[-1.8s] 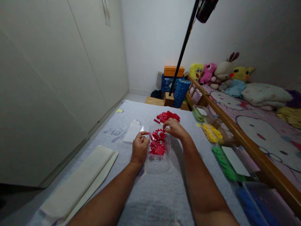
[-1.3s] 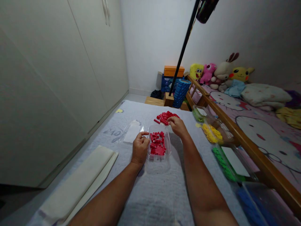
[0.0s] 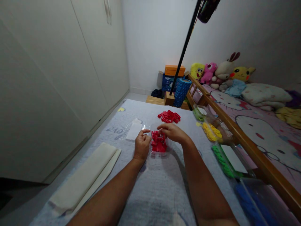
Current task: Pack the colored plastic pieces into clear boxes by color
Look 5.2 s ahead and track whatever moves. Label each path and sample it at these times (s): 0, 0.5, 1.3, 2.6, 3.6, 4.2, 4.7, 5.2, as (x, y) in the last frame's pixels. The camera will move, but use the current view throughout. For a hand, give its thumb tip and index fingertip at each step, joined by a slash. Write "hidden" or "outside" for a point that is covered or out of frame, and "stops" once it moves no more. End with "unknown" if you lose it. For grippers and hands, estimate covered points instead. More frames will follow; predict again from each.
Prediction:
handful of red plastic pieces: (174, 117) (174, 117) (174, 117) (174, 117) (174, 117) (174, 115) (169, 114) (173, 129)
right hand: (162, 132)/(156, 132) (163, 132)/(159, 134) (173, 126)/(167, 123) (172, 123)/(169, 122) (179, 123)/(175, 121) (170, 119)/(176, 112) (164, 119)/(167, 112) (171, 136)/(171, 131)

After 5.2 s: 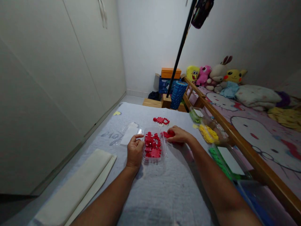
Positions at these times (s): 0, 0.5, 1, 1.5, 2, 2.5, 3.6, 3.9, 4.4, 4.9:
handful of red plastic pieces: (169, 134) (171, 144) (171, 144) (171, 144) (171, 144) (171, 144) hidden hidden hidden hidden
small bunch of red plastic pieces: (163, 121) (159, 119) (168, 135) (182, 138) (182, 138) (182, 138) hidden hidden hidden hidden
small red plastic cube: (155, 119) (155, 119) (155, 119) (156, 127) (159, 137) hidden hidden hidden hidden hidden
red solid square tile: hidden hidden hidden hidden hidden hidden (172, 139) (173, 140) (161, 144) (155, 156)
right hand: (168, 139)/(168, 134) (154, 125)/(154, 117) (165, 136)/(163, 136) (159, 128)/(154, 126) (162, 132)/(161, 131) (159, 135)/(156, 136) (172, 142)/(171, 138) (171, 145)/(172, 137) (158, 150)/(158, 140) (174, 138)/(172, 138)

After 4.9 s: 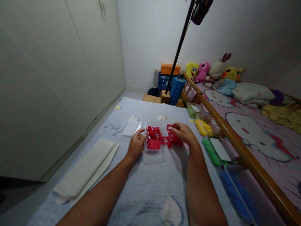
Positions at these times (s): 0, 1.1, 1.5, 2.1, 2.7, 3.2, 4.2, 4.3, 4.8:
red slotted plastic tile: hidden hidden hidden (170, 140) (166, 139) (166, 138) (152, 141) (151, 142) (151, 144)
right hand: (171, 130)/(169, 129) (177, 138)/(175, 134) (158, 141)/(153, 137) (173, 137)/(169, 136) (164, 145)/(164, 139) (165, 145)/(165, 138) (150, 144)/(152, 135) (149, 142)/(151, 135) (173, 141)/(172, 141)

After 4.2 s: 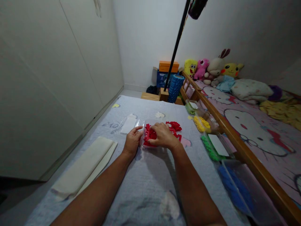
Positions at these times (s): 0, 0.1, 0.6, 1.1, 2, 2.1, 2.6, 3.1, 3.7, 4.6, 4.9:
right hand: (148, 141)/(150, 132) (148, 139)/(150, 132) (171, 138)/(170, 138) (170, 140)/(167, 140) (173, 140)/(172, 137) (172, 140)/(171, 138) (164, 130)/(162, 128) (176, 127)/(174, 126) (175, 138)/(173, 136) (164, 128)/(161, 123) (176, 126)/(174, 123)

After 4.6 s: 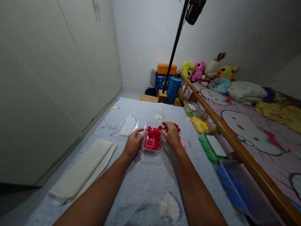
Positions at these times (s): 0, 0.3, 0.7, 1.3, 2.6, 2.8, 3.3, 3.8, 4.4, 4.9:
right hand: (163, 130)/(160, 125) (175, 128)/(173, 125) (175, 138)/(177, 138) (179, 142)/(176, 138) (162, 131)/(160, 130) (174, 130)/(172, 129) (177, 142)/(176, 142) (160, 135)/(158, 130) (162, 136)/(157, 132) (176, 132)/(172, 132)

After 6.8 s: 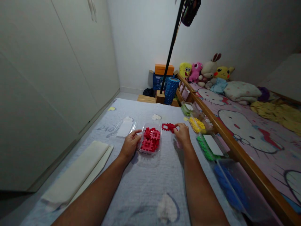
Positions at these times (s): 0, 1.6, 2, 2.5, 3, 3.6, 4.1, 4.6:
red square plastic tile: (173, 127) (173, 129) (177, 125) (149, 132) stops
small red plastic cube: hidden (171, 135) (171, 135) hidden hidden (171, 133) (161, 128) (151, 134)
right hand: (174, 128)/(173, 126) (175, 134)/(173, 126) (178, 126)/(176, 125) (152, 133)/(150, 131) (164, 128)/(162, 125) (171, 136)/(169, 135) (161, 128)/(158, 126) (151, 137)/(150, 138)

